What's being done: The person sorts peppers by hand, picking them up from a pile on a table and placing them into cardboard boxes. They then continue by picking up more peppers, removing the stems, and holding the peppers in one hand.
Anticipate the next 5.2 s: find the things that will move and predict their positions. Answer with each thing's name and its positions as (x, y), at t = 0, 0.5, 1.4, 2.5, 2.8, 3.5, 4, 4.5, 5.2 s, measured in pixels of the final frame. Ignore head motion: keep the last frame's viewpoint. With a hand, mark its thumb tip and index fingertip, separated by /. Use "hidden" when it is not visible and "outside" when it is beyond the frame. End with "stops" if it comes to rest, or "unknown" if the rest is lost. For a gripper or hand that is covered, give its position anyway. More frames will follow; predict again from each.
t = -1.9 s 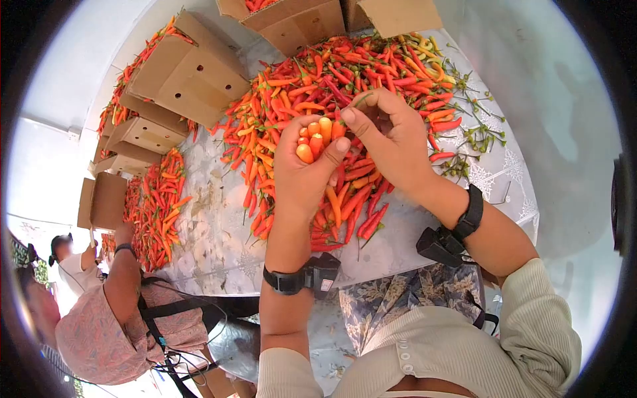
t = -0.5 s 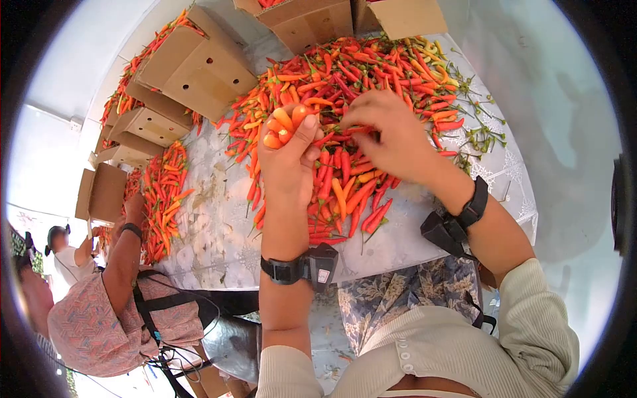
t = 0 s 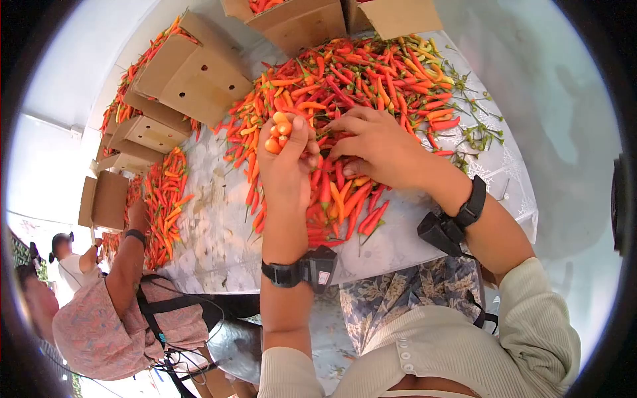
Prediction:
bunch of orange-red peppers: (280, 131) (297, 134) (310, 143) (282, 135) (285, 134) (312, 139) (315, 140) (315, 143) (286, 133)
orange chili pepper: hidden hidden hidden hidden (346, 101) (341, 126) (343, 135) (346, 137) hidden
left hand: (300, 115)/(296, 119) (323, 122)/(312, 117) (342, 140)/(334, 128) (307, 120)/(299, 121) (309, 117)/(305, 117) (342, 135)/(330, 120) (347, 142)/(337, 127) (346, 144)/(336, 129) (314, 127)/(304, 119)
right hand: (352, 166)/(344, 155) (346, 131)/(348, 120) (346, 117)/(345, 128) (357, 146)/(343, 131) (362, 109)/(361, 96) (346, 113)/(347, 111) (349, 128)/(357, 122) (346, 114)/(352, 129) (367, 148)/(357, 145)

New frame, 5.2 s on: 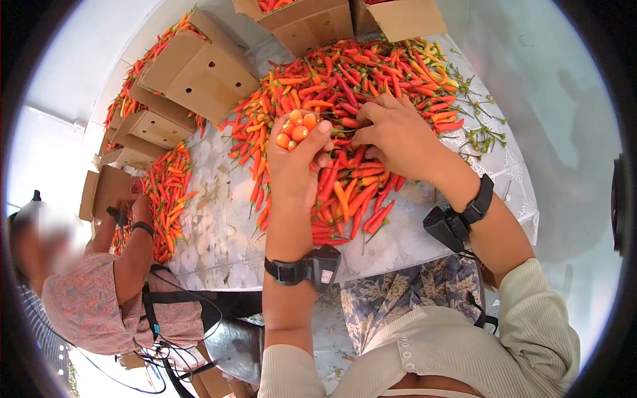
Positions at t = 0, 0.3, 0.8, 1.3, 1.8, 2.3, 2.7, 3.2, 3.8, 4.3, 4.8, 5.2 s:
bunch of orange-red peppers: (296, 129) (291, 128) (298, 128) (325, 136) (325, 135) (319, 135) (326, 137) (310, 130) (289, 129) (290, 129) (308, 131) (319, 135)
red chili pepper: hidden (342, 121) (342, 123) (344, 134) (350, 131) (347, 132) (352, 133) hidden hidden hidden hidden hidden
orange-red chili pepper: hidden hidden hidden hidden hidden hidden hidden hidden hidden (374, 121) (342, 122) (353, 126)
left hand: (323, 124)/(313, 116) (317, 117)/(304, 113) (326, 124)/(310, 117) (359, 140)/(342, 123) (354, 140)/(338, 126) (354, 138)/(339, 127) (358, 142)/(341, 127) (342, 130)/(327, 121) (321, 124)/(298, 117) (320, 123)/(299, 116) (339, 130)/(319, 115) (353, 137)/(336, 121)
right hand: (374, 147)/(363, 144) (357, 130)/(354, 113) (355, 118)/(351, 111) (356, 125)/(353, 123) (361, 129)/(363, 122) (351, 124)/(357, 123) (357, 111)/(353, 125) (378, 101)/(381, 97) (372, 182)/(371, 166) (365, 123)/(360, 109) (351, 119)/(348, 111) (356, 112)/(357, 116)

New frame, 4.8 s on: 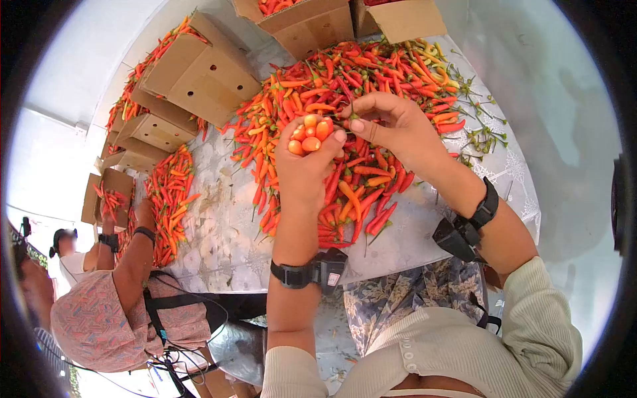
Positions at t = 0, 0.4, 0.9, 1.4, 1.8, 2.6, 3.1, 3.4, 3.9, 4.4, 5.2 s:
bunch of orange-red peppers: (310, 134) (321, 138) (324, 139) (320, 137) (286, 131) (306, 132) (321, 138) (324, 139) (321, 140) (301, 136) (320, 137)
orange-red chili pepper: (343, 124) (354, 129) (358, 131) (354, 128) hidden hidden hidden hidden hidden hidden hidden
orange chili pepper: hidden hidden hidden hidden hidden (349, 137) (348, 130) (352, 131) (350, 130) (320, 122) hidden
left hand: (340, 133)/(321, 118) (354, 140)/(338, 124) (358, 141)/(340, 126) (351, 137)/(333, 127) (298, 125)/(297, 117) (334, 131)/(316, 116) (353, 142)/(335, 119) (357, 145)/(338, 121) (354, 144)/(335, 119) (332, 136)/(315, 120) (353, 141)/(340, 122)
right hand: (352, 122)/(349, 114) (358, 115)/(358, 119) (362, 105)/(367, 125) (371, 110)/(381, 106) (363, 157)/(368, 146) (354, 126)/(351, 119) (358, 117)/(358, 119) (360, 123)/(366, 119) (370, 107)/(371, 108) (397, 159)/(382, 157) (361, 119)/(356, 116)

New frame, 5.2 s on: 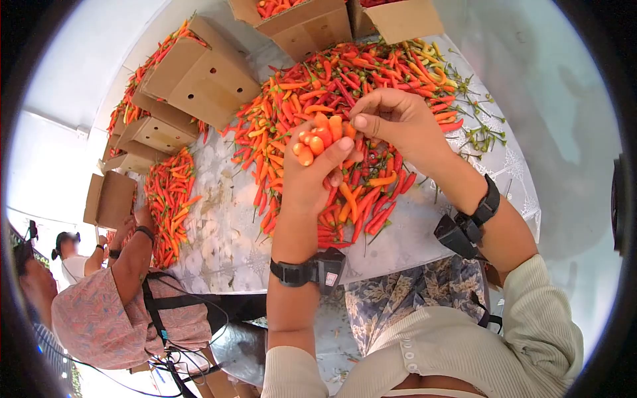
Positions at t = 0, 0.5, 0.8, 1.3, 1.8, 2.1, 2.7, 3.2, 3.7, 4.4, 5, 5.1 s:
bunch of orange-red peppers: (317, 138) (320, 140) (322, 140) (307, 139) (285, 134) (288, 135) (303, 136) (309, 139) (320, 142) (304, 138) stops
orange chili pepper: (348, 130) (350, 135) (351, 136) (333, 132) hidden hidden hidden hidden hidden hidden hidden hidden
red chili pepper: hidden hidden hidden hidden hidden (344, 189) (339, 119) (344, 129) (349, 134) (327, 127) hidden hidden
left hand: (350, 141)/(337, 123) (352, 145)/(343, 128) (355, 145)/(348, 129) (340, 144)/(325, 124) (307, 128)/(300, 121) (311, 128)/(303, 122) (329, 126)/(315, 117) (337, 133)/(327, 119) (350, 142)/(342, 128) (330, 135)/(320, 120) (331, 132)/(320, 128) (331, 132)/(319, 127)
right hand: (357, 120)/(352, 117) (356, 134)/(364, 127) (359, 135)/(367, 128) (363, 107)/(364, 110) (341, 201)/(338, 190) (361, 188)/(351, 179) (347, 130)/(350, 121) (346, 132)/(345, 119) (357, 130)/(364, 125) (363, 120)/(360, 112) (379, 183)/(378, 171) (374, 176)/(374, 162)

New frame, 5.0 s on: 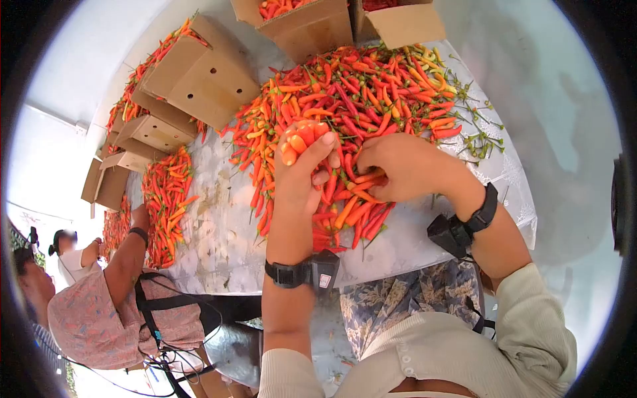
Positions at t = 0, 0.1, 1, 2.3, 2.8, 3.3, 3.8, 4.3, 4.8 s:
bunch of orange-red peppers: (303, 140) (303, 138) (320, 132) hidden hidden hidden hidden hidden hidden
orange chili pepper: (368, 177) (363, 170) (351, 115) hidden hidden hidden hidden hidden hidden
red chili pepper: hidden hidden hidden hidden hidden (335, 141) (331, 148) (284, 131) (287, 141)
left hand: (330, 136)/(319, 131) (330, 136)/(318, 131) (359, 134)/(327, 115) (273, 96)/(279, 94) (276, 124)/(286, 121) (336, 140)/(327, 129) (343, 148)/(337, 137) (282, 128)/(285, 124) (291, 131)/(297, 135)
right hand: (377, 188)/(376, 175) (371, 181)/(372, 167) (370, 101)/(366, 120) (363, 120)/(365, 112) (345, 185)/(339, 174) (349, 139)/(350, 130) (348, 135)/(350, 135) (363, 122)/(369, 111) (354, 139)/(357, 126)

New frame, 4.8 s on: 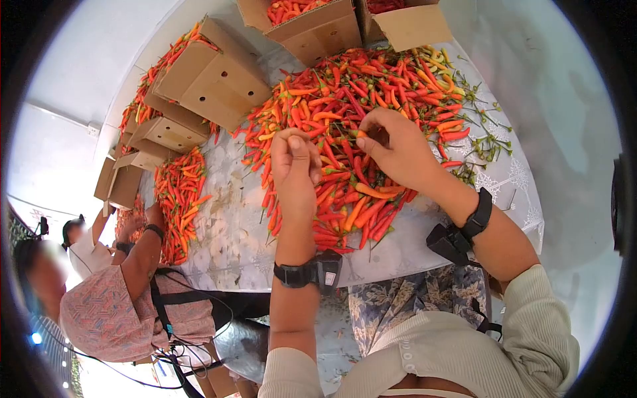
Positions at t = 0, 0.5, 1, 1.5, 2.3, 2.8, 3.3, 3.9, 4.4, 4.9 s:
red chili pepper: (296, 145) (317, 155) (330, 159) (303, 166) (316, 164) (323, 163) (325, 163) hidden hidden hidden
orange chili pepper: (362, 135) (338, 144) (347, 153) (305, 143) (307, 144) (331, 153) (333, 152) (289, 150) (291, 160) (324, 167)
red chili pepper: hidden hidden hidden hidden (340, 139) (345, 147) (348, 146) (303, 139) (298, 146) (340, 158)
yellow-orange chili pepper: hidden hidden hidden hidden hidden hidden hidden hidden (345, 137) (353, 151)
left hand: (299, 136)/(306, 139) (348, 152)/(331, 138) (354, 156)/(344, 147) (293, 136)/(307, 132) (316, 134)/(323, 132) (347, 149)/(345, 143) (349, 149)/(348, 146) (301, 140)/(300, 135) (309, 136)/(304, 137) (357, 158)/(346, 148)
right hand: (361, 142)/(364, 130) (352, 136)/(353, 136) (355, 144)/(369, 144) (364, 135)/(360, 120) (356, 139)/(357, 130) (352, 139)/(355, 140) (360, 143)/(366, 139) (381, 119)/(381, 113) (361, 135)/(362, 126) (358, 131)/(357, 130)

